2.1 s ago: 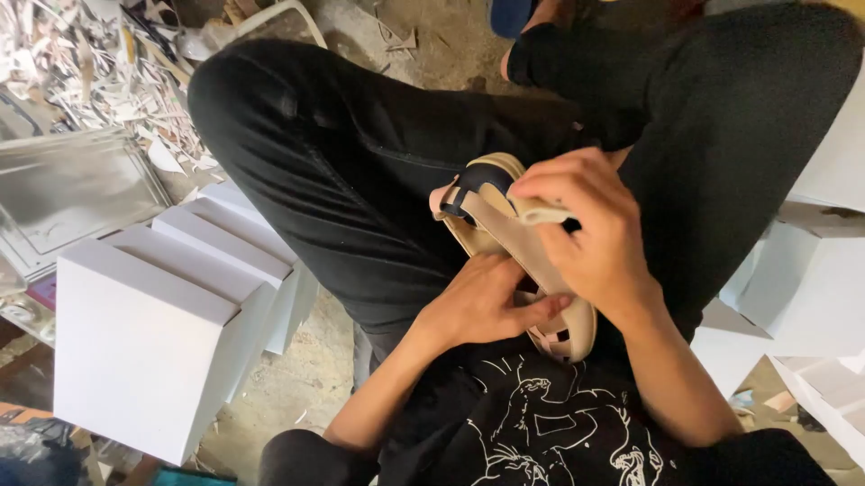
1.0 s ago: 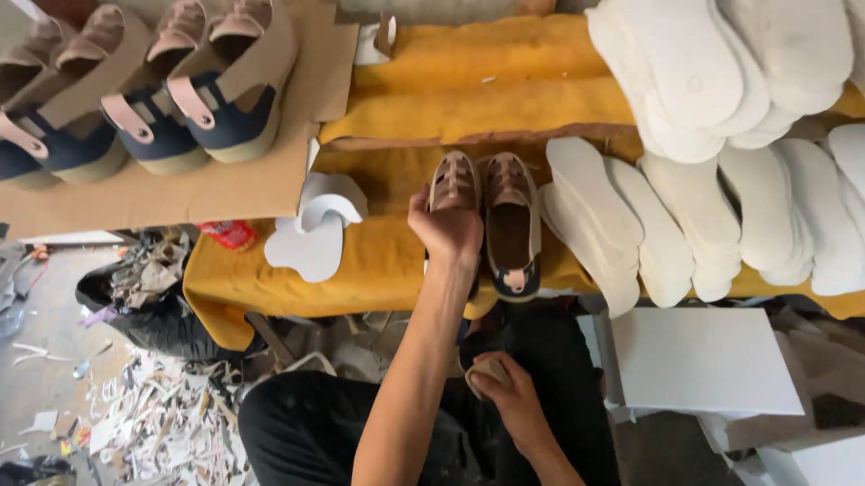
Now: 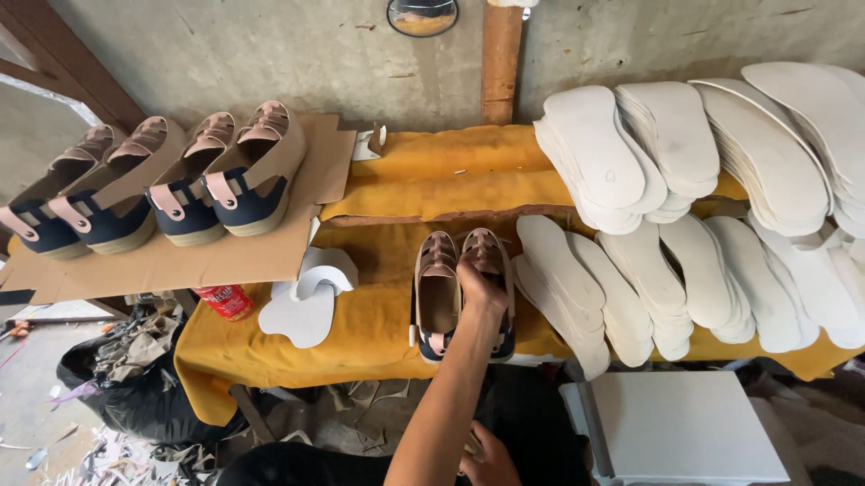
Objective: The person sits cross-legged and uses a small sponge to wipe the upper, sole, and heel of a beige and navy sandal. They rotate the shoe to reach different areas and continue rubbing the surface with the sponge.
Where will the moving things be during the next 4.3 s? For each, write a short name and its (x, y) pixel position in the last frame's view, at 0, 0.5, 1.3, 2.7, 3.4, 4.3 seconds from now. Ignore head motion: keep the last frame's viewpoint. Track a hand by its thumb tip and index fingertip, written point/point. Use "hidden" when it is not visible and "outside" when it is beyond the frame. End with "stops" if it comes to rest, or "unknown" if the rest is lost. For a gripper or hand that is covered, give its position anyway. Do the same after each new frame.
beige and navy sandal: (489, 277) (472, 391) outside outside outside outside
small rolled tan sponge: (472, 446) (458, 453) (432, 466) outside outside outside
left hand: (484, 251)/(481, 249) (447, 418)/(475, 383) outside outside outside outside
right hand: (454, 445)/(445, 429) (454, 464)/(458, 463) (421, 472)/(426, 461) outside outside outside

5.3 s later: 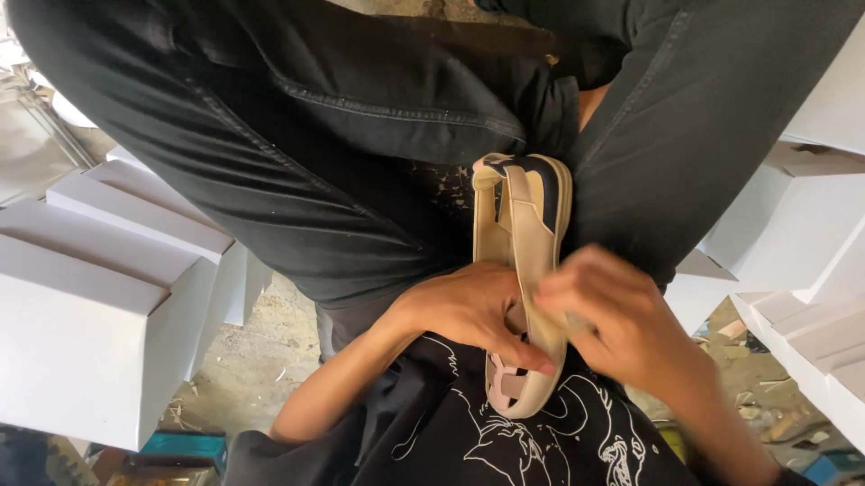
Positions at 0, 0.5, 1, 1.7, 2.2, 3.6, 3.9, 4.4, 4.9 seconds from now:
small rolled tan sponge: (554, 317) (557, 314) (542, 320) (548, 339) (565, 285) (558, 273) (564, 290) (558, 343) (552, 294)
left hand: (544, 370)/(522, 344) (559, 365)/(522, 341) (548, 372)/(523, 344) (543, 365)/(513, 330) (560, 364)/(508, 325) (555, 362)/(514, 317) (561, 365)/(503, 322) (534, 361)/(518, 321) (554, 365)/(503, 313)
right hand: (543, 304)/(538, 307) (546, 298)/(538, 299) (531, 302)/(522, 301) (550, 327)/(539, 329) (565, 262)/(552, 269) (568, 260)/(544, 251) (559, 277)/(550, 277) (565, 333)/(547, 334) (553, 280)/(538, 280)

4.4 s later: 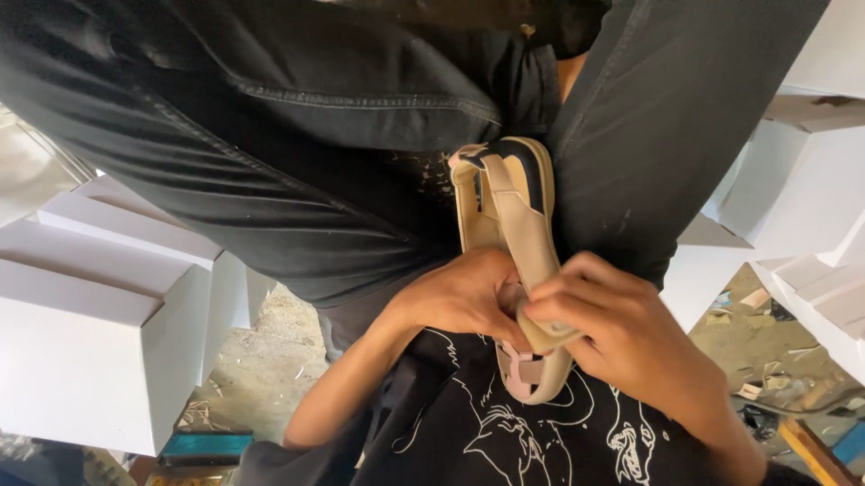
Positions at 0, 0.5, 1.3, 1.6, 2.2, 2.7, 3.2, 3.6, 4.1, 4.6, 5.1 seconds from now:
beige and navy sandal: (516, 250) (508, 245) (514, 262) (506, 268) (514, 264) (509, 259) (527, 265) (529, 265) (516, 261) (518, 263) (525, 294)
small rolled tan sponge: (546, 331) (537, 280) (555, 299) (542, 262) (562, 299) (536, 285) (567, 350) (566, 352) (543, 285) (578, 394) (730, 257)
left hand: (524, 350)/(505, 310) (542, 354)/(485, 304) (472, 243)/(533, 293) (476, 244)/(541, 285) (485, 238)/(547, 289) (473, 233)/(523, 302) (482, 251)/(560, 290) (496, 266)/(564, 299) (492, 251)/(540, 294) (506, 266)/(483, 309) (445, 402)/(524, 343)
right hand: (553, 320)/(533, 322) (539, 265)/(520, 267) (548, 289)/(536, 292) (538, 248)/(533, 256) (539, 301)/(541, 294) (541, 273)/(525, 273) (572, 346)/(552, 344) (577, 351)/(555, 350) (536, 277)/(527, 280) (551, 400)/(552, 390) (693, 257)/(726, 228)

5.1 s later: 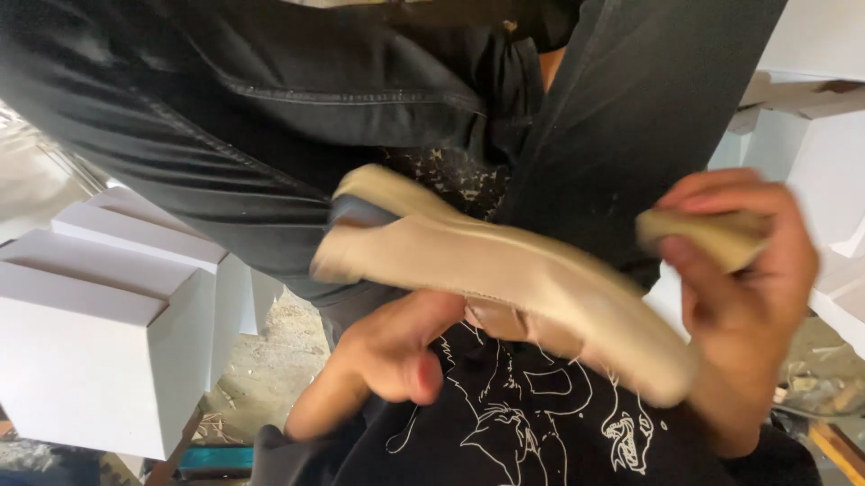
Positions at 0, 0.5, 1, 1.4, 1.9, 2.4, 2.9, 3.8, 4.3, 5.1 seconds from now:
beige and navy sandal: (500, 277) (411, 221) (415, 218) (414, 214) stops
small rolled tan sponge: (703, 235) (538, 207) (477, 220) (465, 232) (471, 218) (480, 209) (488, 192) (526, 173) (499, 191) (495, 197)
left hand: (416, 378)/(506, 330) (405, 257)/(498, 159) (393, 238)/(493, 199) (421, 237)/(478, 186) (411, 225)/(488, 182) (411, 230)/(489, 184) (399, 237)/(488, 192) (419, 231)/(471, 187) (417, 230)/(464, 175) (413, 233)/(473, 161)
right hand: (667, 236)/(698, 207) (514, 205)/(530, 185) (461, 207)/(461, 195) (452, 219)/(446, 209) (460, 206)/(452, 195) (467, 199)/(457, 187) (477, 188)/(475, 172) (507, 172)/(511, 154) (478, 180)/(486, 170) (489, 192)/(483, 173)

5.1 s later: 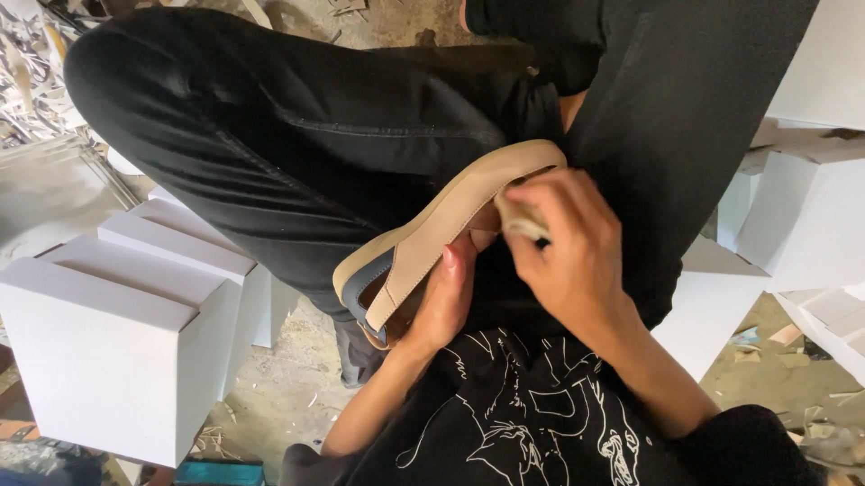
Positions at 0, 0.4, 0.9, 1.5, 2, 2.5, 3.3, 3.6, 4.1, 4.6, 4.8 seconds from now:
beige and navy sandal: (443, 229) (462, 216) (468, 198) (457, 198) (463, 198) (507, 200) (509, 204) (538, 208) (547, 206) stops
small rolled tan sponge: (522, 220) (651, 180) (588, 161) (579, 146) (637, 168) (712, 194) (640, 213) outside (699, 203) (708, 201) (738, 151)
left hand: (448, 250)/(502, 186) (463, 239)/(535, 213) (494, 211)/(531, 141) (493, 205)/(503, 147) (480, 213)/(514, 186) (527, 224)/(500, 252) (531, 229)/(541, 245) (513, 200)/(579, 169) (542, 217)/(563, 256) (541, 221)/(554, 250) (563, 238)/(531, 253)
right hand: (515, 215)/(512, 197) (621, 170)/(644, 153) (565, 143)/(577, 135) (565, 126)/(569, 120) (609, 163)/(623, 149) (687, 181)/(708, 166) (617, 184)/(630, 183) (840, 126)/outside (667, 188)/(693, 181) (664, 179)/(698, 172) (713, 120)/(738, 127)

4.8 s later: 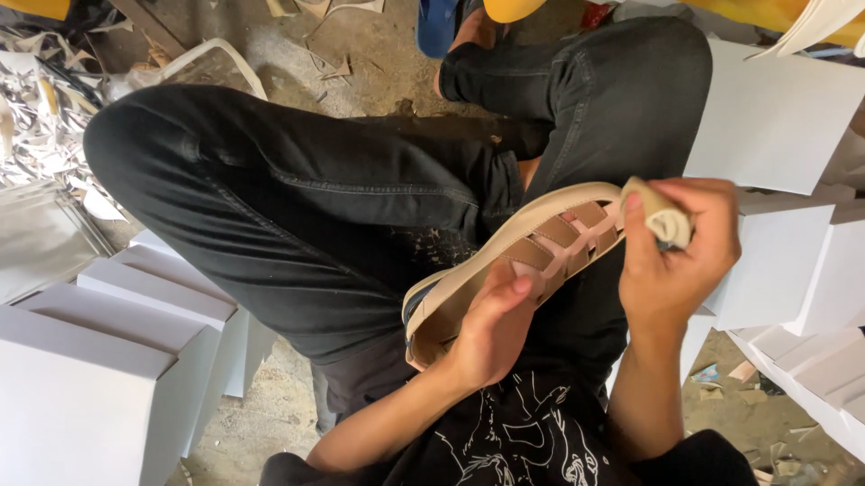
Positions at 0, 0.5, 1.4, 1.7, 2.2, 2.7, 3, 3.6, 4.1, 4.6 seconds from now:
beige and navy sandal: (511, 257) (509, 261) (515, 261) (515, 263) (512, 259) (505, 256) (523, 263) (533, 275) stops
small rolled tan sponge: (658, 213) (648, 217) (691, 249) (652, 228) (630, 260) (691, 207) (666, 253) (688, 197) (666, 256) (689, 255)
left hand: (527, 283)/(500, 296) (539, 303)/(510, 310) (536, 293)/(507, 295) (551, 307)/(545, 278) (541, 295)/(506, 295) (521, 294)/(495, 299) (579, 322)/(571, 271) (599, 339)/(584, 286) (603, 335)/(583, 267) (599, 327)/(584, 268)
right hand: (637, 189)/(656, 195) (627, 187)/(647, 193) (660, 227)/(687, 225) (627, 206)/(649, 205) (607, 233)/(622, 234) (667, 197)/(694, 179) (647, 241)/(665, 235) (679, 179)/(696, 187) (651, 237)/(666, 233) (675, 244)/(689, 236)

